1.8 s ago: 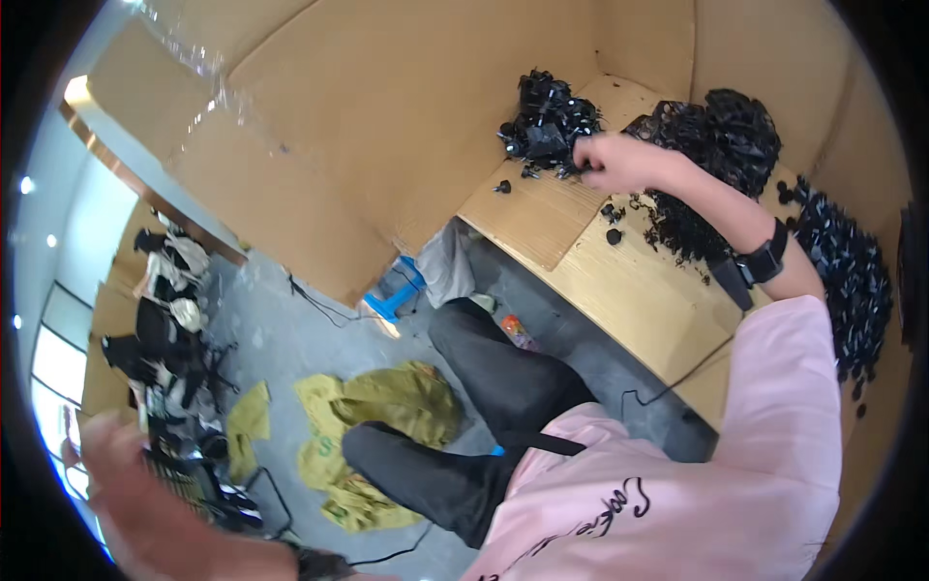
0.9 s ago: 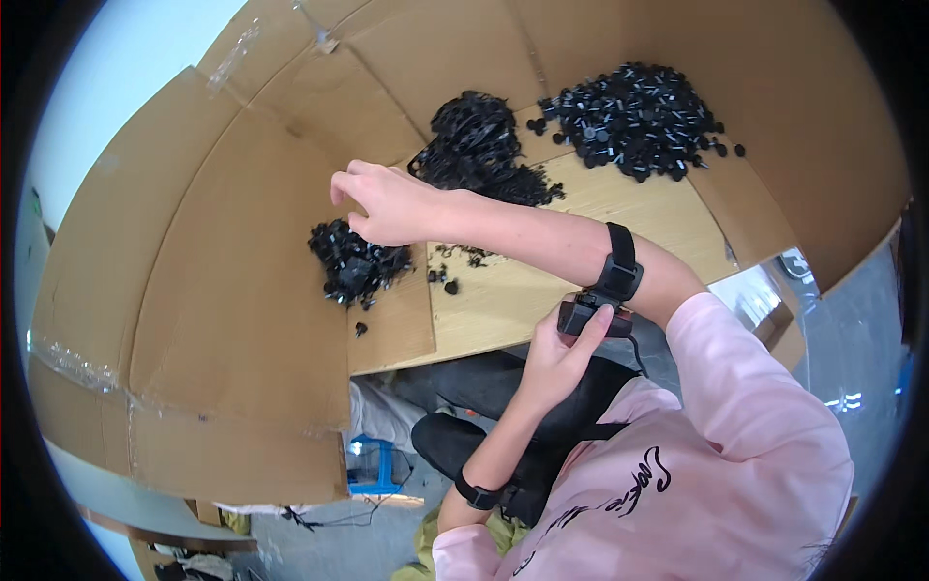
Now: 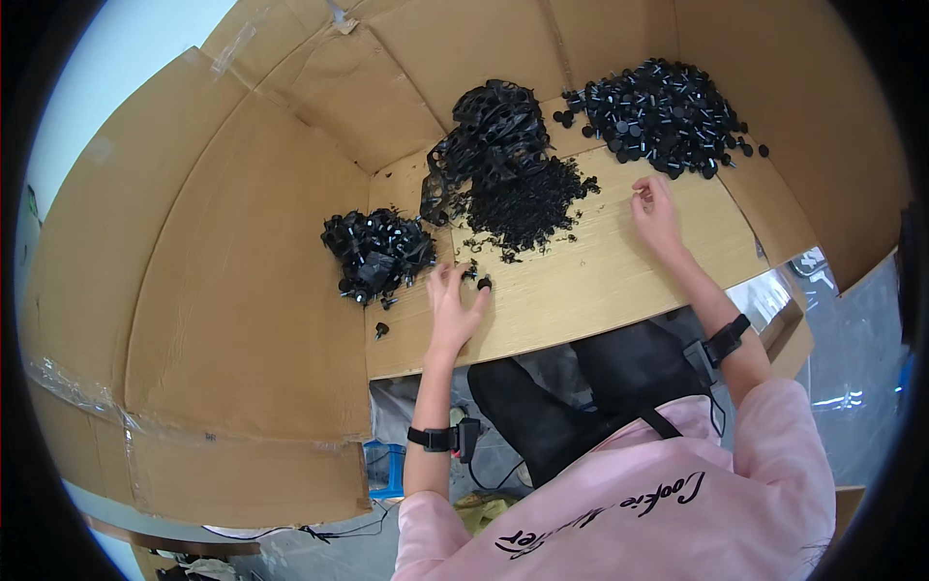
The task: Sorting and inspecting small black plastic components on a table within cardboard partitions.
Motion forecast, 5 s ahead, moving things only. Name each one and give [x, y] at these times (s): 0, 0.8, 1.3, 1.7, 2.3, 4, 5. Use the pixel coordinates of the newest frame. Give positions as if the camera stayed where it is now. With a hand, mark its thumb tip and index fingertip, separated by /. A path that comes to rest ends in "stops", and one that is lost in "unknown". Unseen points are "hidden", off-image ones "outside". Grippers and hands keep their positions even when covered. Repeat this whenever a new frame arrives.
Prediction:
black rubber foot with metal stud: [483, 285] [464, 282] [460, 260] stops
left hand: [484, 291]/[465, 267] [474, 288]/[463, 280] [536, 392]/[535, 382] [684, 398]/[687, 380] [674, 376]/[667, 365] [542, 471]/[535, 470] [449, 277]/[442, 268]
right hand: [637, 196]/[637, 188] [618, 216]/[619, 206] [693, 388]/[687, 378] [710, 437]/[704, 423] [708, 443]/[701, 418] [706, 402]/[713, 406] [478, 284]/[456, 264]

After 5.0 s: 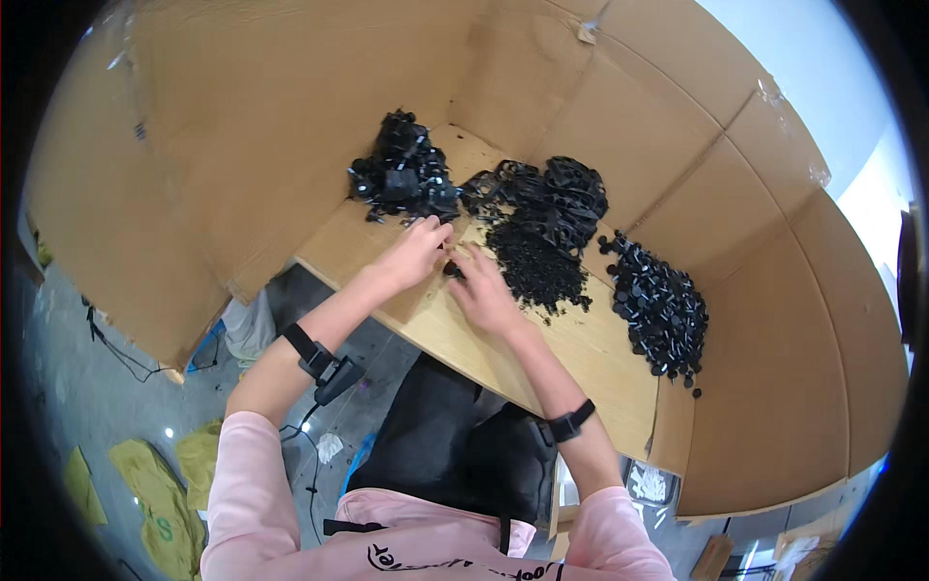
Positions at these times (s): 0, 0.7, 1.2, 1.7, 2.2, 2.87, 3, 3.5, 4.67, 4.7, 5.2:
black perforated rubber scrap strip: hidden [479, 184] [467, 196] [454, 200] [459, 200] [478, 189] [477, 187] [586, 134] [595, 247] stops
left hand: [434, 252]/[439, 241] [465, 202]/[465, 199] [463, 181]/[465, 181] [455, 185]/[457, 178] [444, 181]/[449, 169] [471, 222]/[472, 205] [466, 193]/[460, 187] [572, 146]/[565, 139] [569, 280]/[574, 266] [568, 281]/[573, 270] [560, 295]/[565, 287]
right hand: [454, 281]/[456, 251] [569, 334]/[583, 309] unknown

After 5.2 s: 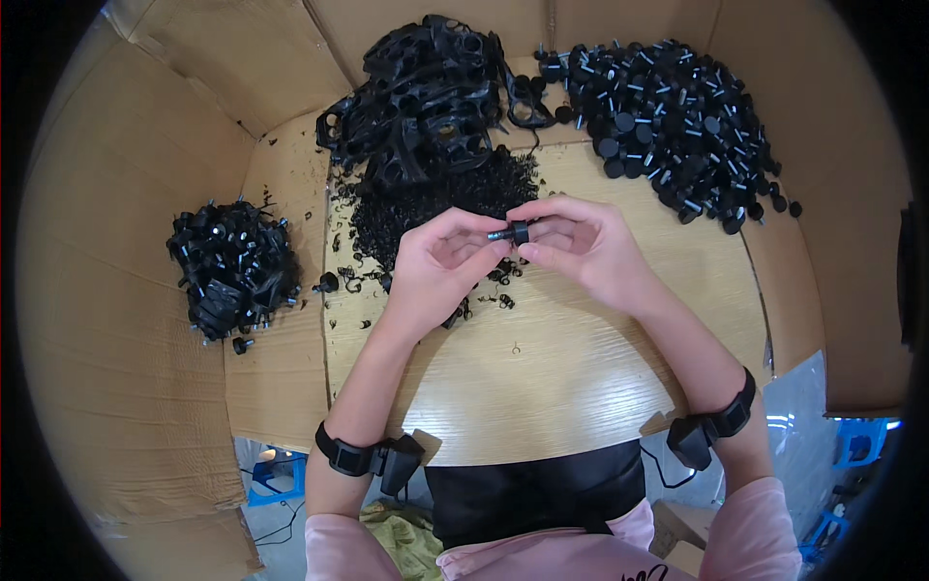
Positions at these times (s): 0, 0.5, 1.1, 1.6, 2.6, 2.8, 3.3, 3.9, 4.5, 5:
black rubber foot with metal stud: [512, 232] [510, 241] [510, 244] [508, 255] [506, 252] [508, 246] [507, 242] [510, 246] stops
left hand: [503, 247]/[502, 227] [496, 259]/[495, 239] [487, 263]/[494, 236] [476, 254]/[488, 242] [478, 253]/[488, 238] [487, 259]/[495, 243] [496, 259]/[497, 236] [489, 246]/[492, 227] [490, 256]/[495, 240] [493, 260]/[494, 243]
right hand: [526, 251]/[513, 217] [524, 261]/[507, 225] [526, 260]/[507, 225] [525, 270]/[503, 238] [520, 271]/[503, 235] [519, 264]/[506, 230] [520, 260]/[507, 224] [521, 252]/[511, 227] [523, 262]/[507, 227] [520, 267]/[503, 232]

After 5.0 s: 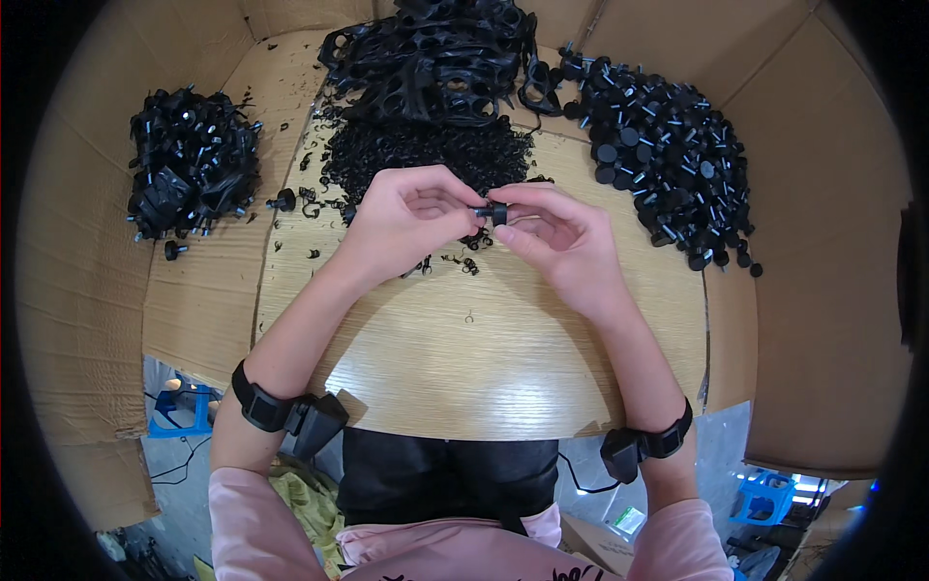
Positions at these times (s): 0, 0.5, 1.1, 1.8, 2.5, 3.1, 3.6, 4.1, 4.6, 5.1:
left hand: [475, 219]/[480, 203] [461, 194]/[474, 183] [471, 216]/[481, 206] [472, 217]/[480, 201] [471, 214]/[484, 203] [478, 223]/[480, 203] [475, 220]/[475, 207] [475, 228]/[477, 209] [475, 227]/[479, 206] [474, 210]/[479, 193]

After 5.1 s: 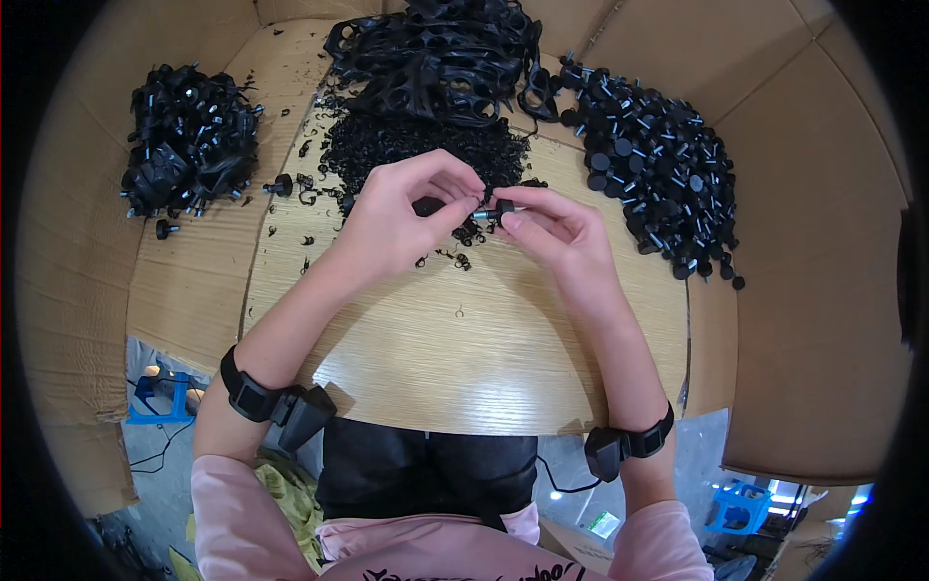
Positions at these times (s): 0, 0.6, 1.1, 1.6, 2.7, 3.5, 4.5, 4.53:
black rubber foot with metal stud: [498, 212] [494, 215] [505, 194] [492, 209] [505, 201] [521, 189] [515, 222] [508, 232]
left hand: [470, 208]/[476, 191] [460, 184]/[454, 163] [479, 207]/[471, 171] [459, 204]/[465, 196] [488, 217]/[493, 191] [478, 202]/[476, 197] [434, 152]/[432, 148] [423, 144]/[422, 140]
right hand: [504, 223]/[499, 192] [503, 227]/[497, 197] [507, 218]/[510, 180] [499, 225]/[498, 192] [528, 205]/[508, 184] [536, 195]/[526, 174] [527, 218]/[505, 196] [520, 227]/[500, 203]

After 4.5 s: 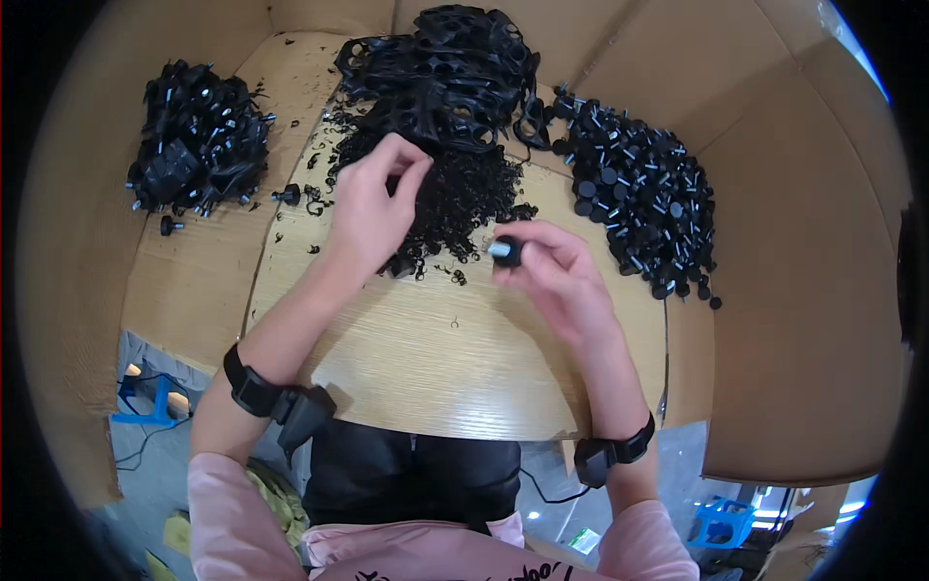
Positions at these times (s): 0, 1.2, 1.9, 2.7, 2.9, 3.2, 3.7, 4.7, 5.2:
black rubber foot with metal stud: hidden [384, 231] [399, 261] [526, 507] [519, 482] [511, 334] [475, 234] [449, 226] [452, 228]
left hand: [430, 166]/[429, 162] [397, 227]/[400, 209] [406, 274]/[406, 257] [492, 506]/[517, 489] [480, 478]/[501, 452] [471, 333]/[486, 304] [443, 235]/[461, 224] [420, 223]/[435, 215] [421, 230]/[434, 221]

